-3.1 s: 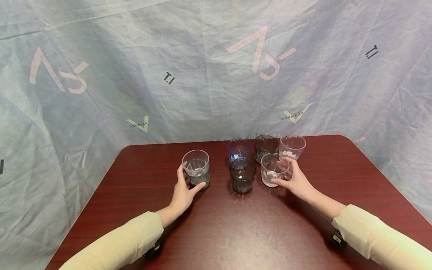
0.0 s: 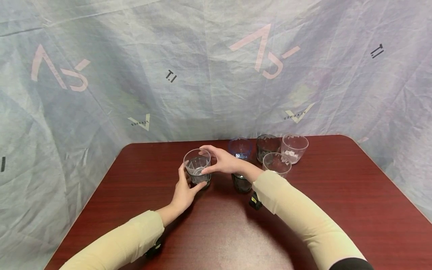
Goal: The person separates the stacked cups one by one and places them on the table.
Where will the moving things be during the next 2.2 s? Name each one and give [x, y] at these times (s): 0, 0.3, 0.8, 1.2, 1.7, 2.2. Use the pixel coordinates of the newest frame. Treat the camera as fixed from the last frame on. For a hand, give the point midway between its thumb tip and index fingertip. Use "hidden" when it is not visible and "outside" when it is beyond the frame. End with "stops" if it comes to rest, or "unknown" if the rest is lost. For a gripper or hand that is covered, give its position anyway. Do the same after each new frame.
clear plastic cup: [198, 164] [198, 164] [198, 163] [199, 157] [213, 142] [258, 136]
right hand: [201, 160] [201, 160] [201, 159] [202, 154] [219, 139] [266, 132]

